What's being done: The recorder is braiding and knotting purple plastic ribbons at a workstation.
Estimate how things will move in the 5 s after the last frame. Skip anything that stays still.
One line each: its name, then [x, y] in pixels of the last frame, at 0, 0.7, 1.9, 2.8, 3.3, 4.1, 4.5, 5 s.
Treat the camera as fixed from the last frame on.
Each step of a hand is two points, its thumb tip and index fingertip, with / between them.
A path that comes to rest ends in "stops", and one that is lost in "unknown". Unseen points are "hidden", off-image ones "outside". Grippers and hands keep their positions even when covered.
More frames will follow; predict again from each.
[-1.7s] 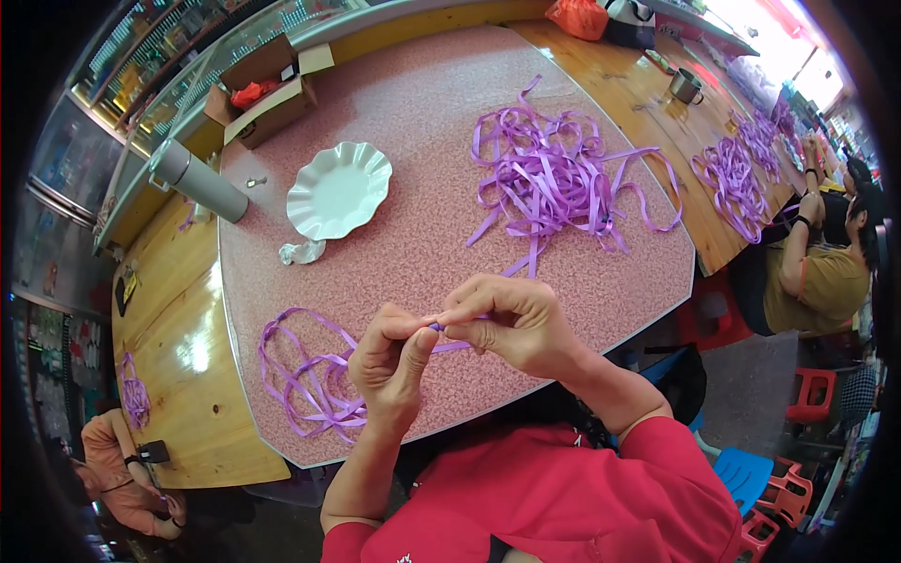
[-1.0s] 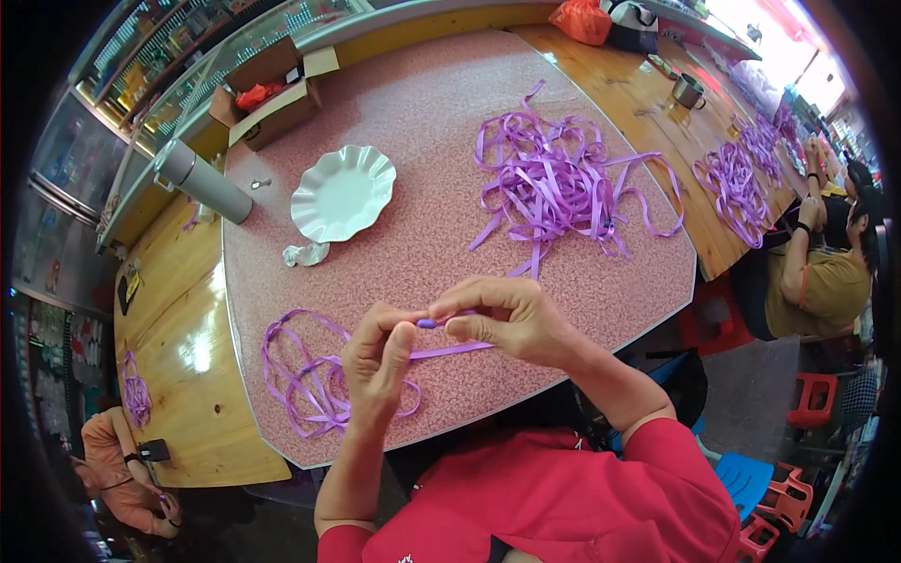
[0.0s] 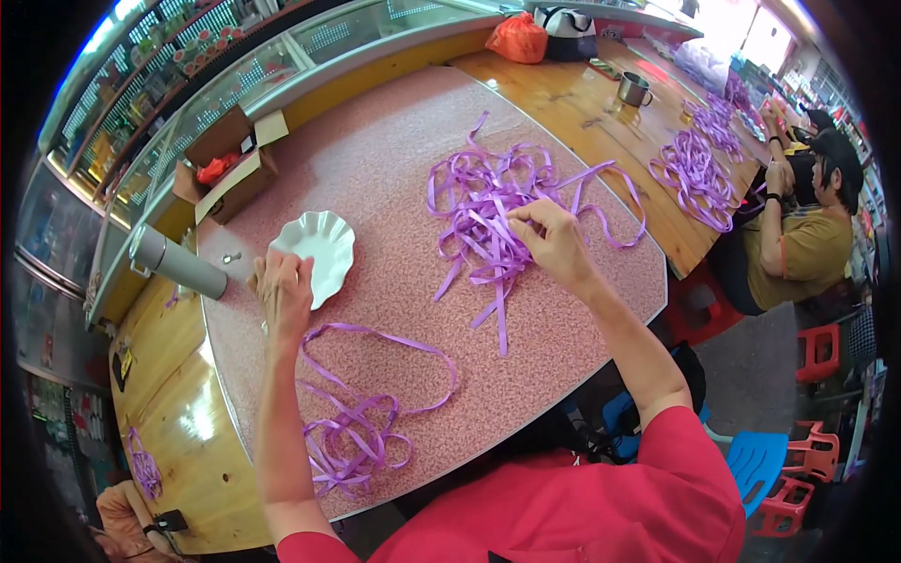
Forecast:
purple ribbon: [504, 229] [501, 222] [438, 383] [424, 379] [396, 386] [401, 379] [389, 374] [403, 405]
left hand: [310, 265]/[301, 273] [486, 273]/[463, 196] [413, 398]/[415, 394] [415, 389]/[414, 381] [374, 401]/[376, 399] [401, 399]/[400, 395] [395, 394]/[389, 393] [381, 391]/[384, 389]
right hand: [511, 227]/[511, 218] [521, 217]/[518, 223] [437, 399]/[425, 380] [439, 385]/[441, 374] [426, 383]/[420, 372] [399, 378]/[409, 389] [393, 377]/[393, 382] [412, 400]/[404, 396]

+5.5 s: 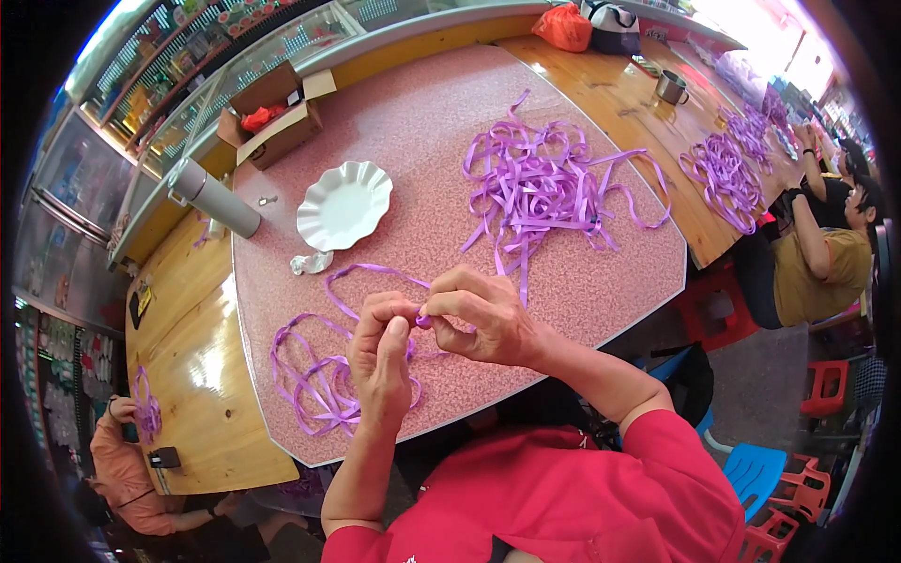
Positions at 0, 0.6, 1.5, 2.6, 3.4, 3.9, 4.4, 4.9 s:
purple ribbon: [424, 320] [424, 301] [428, 297] [467, 313] [484, 315] [490, 320] [473, 325] [477, 332]
left hand: [410, 319]/[411, 315] [412, 313]/[412, 301] [426, 310]/[418, 298] [456, 319]/[448, 315] [470, 325]/[461, 318] [469, 323]/[463, 321] [465, 327]/[463, 328] [472, 343]/[473, 322]
right hand: [432, 318]/[429, 309] [433, 311]/[431, 301] [437, 295]/[430, 298] [481, 317]/[471, 304] [483, 324]/[478, 310] [486, 331]/[477, 307] [487, 332]/[479, 315] [487, 337]/[485, 329]

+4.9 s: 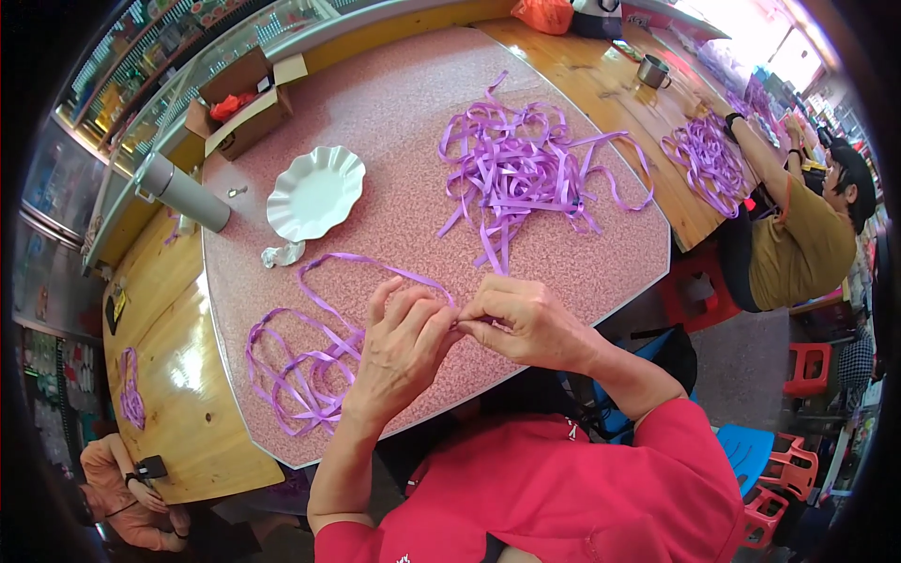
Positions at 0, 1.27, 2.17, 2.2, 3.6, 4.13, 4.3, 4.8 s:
purple ribbon: [459, 321] [562, 310] [495, 261] [495, 262] [397, 323] [400, 328] [398, 329] [389, 327]
left hand: [454, 332]/[455, 311] [540, 317]/[552, 275] [321, 311]/[325, 313] [315, 312]/[319, 314] [374, 330]/[367, 318] [386, 339]/[379, 331] [385, 340]/[379, 334] [379, 332]/[373, 321]
right hand: [470, 326]/[468, 318] [587, 301]/[586, 308] [689, 198]/[679, 192] [682, 197]/[672, 191] [395, 327]/[391, 318] [398, 333]/[397, 324] stops

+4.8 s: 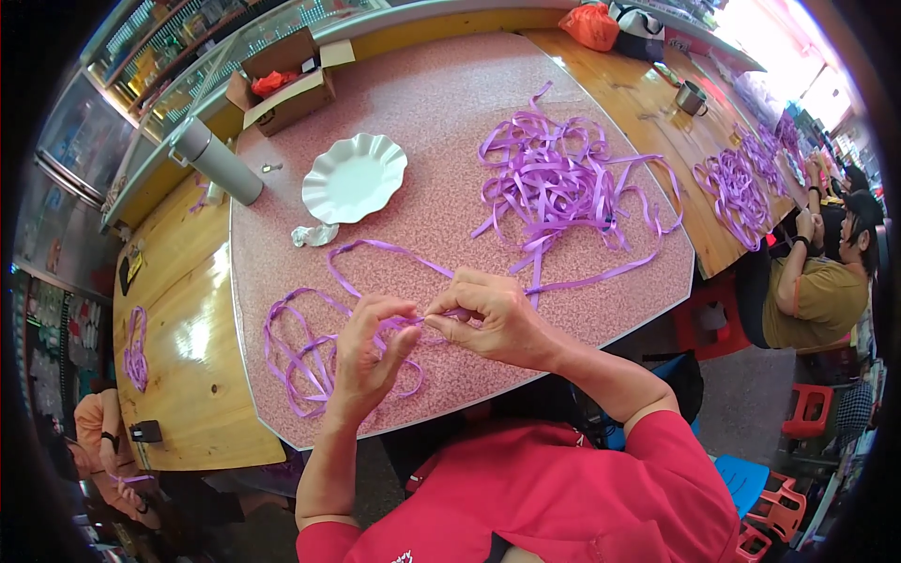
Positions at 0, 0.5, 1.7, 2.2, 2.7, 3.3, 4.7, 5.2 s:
purple ribbon: [420, 318] [419, 321] [417, 308] [414, 316] [416, 307] [421, 300] [445, 303] [440, 306]
left hand: [409, 322]/[404, 311] [403, 336]/[403, 332] [405, 318]/[410, 317] [403, 315]/[407, 308] [410, 317]/[405, 306] [416, 312]/[403, 300] [432, 311]/[423, 306] [434, 313]/[426, 306]
right hand: [432, 324]/[432, 313] [438, 318]/[436, 306] [424, 315]/[417, 308] [431, 321]/[422, 313] [428, 312]/[429, 304] [428, 301]/[421, 308] [447, 309]/[440, 299] [452, 311]/[443, 300]

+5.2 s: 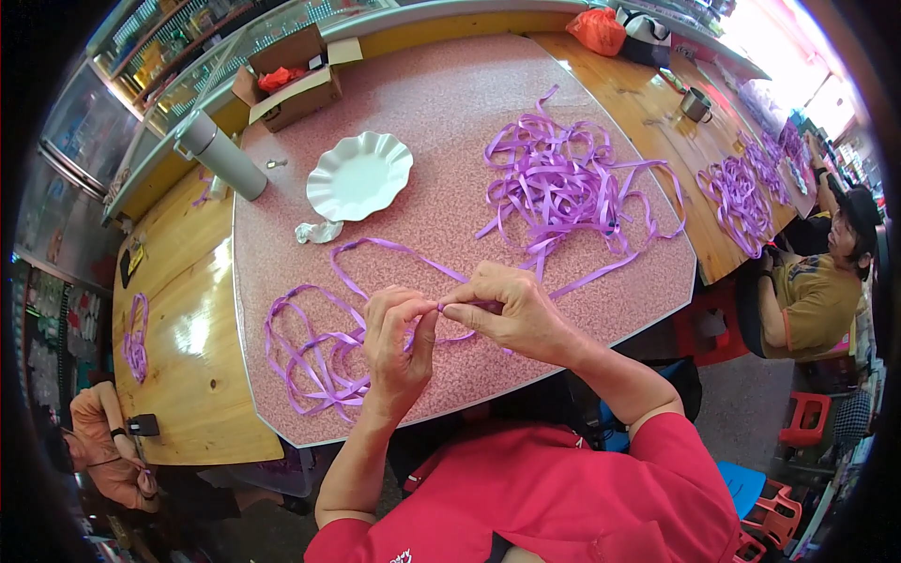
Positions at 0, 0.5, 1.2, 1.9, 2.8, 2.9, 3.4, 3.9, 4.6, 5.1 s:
purple ribbon: [443, 305] [452, 304] [429, 360] [451, 374] [477, 341] [470, 345] [444, 338] [448, 311] [479, 298] [464, 298]
left hand: [437, 312]/[430, 305] [443, 319]/[432, 306] [411, 362]/[411, 356] [355, 384]/[357, 389] [474, 362]/[485, 342] [470, 364]/[476, 348] [347, 353]/[342, 349] [226, 334]/[234, 342] [296, 328]/[312, 323] [563, 322]/[573, 279]
right hand: [456, 310]/[447, 299] [463, 312]/[461, 301] [450, 366]/[455, 357] [490, 353]/[487, 334] [480, 359]/[471, 355] [475, 362]/[469, 357] [499, 339]/[495, 331] [580, 297]/[577, 290] [611, 280]/[605, 268] [581, 318]/[574, 293]

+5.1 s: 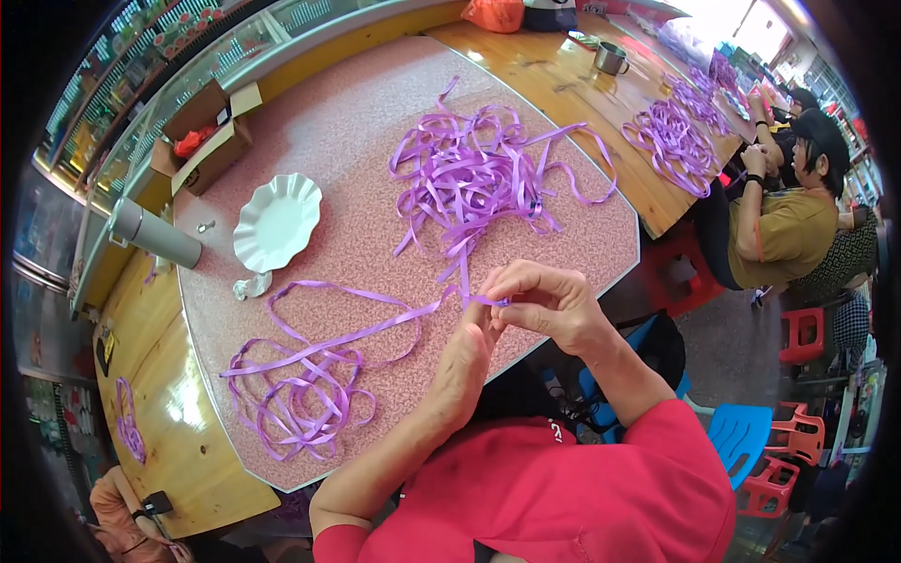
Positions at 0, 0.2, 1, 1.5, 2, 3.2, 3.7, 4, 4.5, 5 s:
purple ribbon: [380, 325] [384, 325] [431, 274] [396, 300] [363, 337] [380, 319] [386, 327] [387, 327] [368, 320] [372, 326]
left hand: [483, 327]/[495, 275] [460, 281]/[498, 258] [248, 329]/[255, 308] [273, 329]/[318, 279] [308, 338]/[334, 284] [380, 332]/[376, 317] [387, 339]/[384, 329] [390, 341]/[383, 334] [386, 334]/[378, 329] [386, 338]/[376, 335]
right hand: [503, 316]/[489, 293] [494, 325]/[483, 311] [657, 210]/[650, 194] [476, 277]/[460, 264] [369, 342]/[353, 321] [392, 322]/[384, 311] [398, 334]/[390, 322] [403, 339]/[395, 329] [394, 325]/[385, 319] [398, 328]/[389, 325]

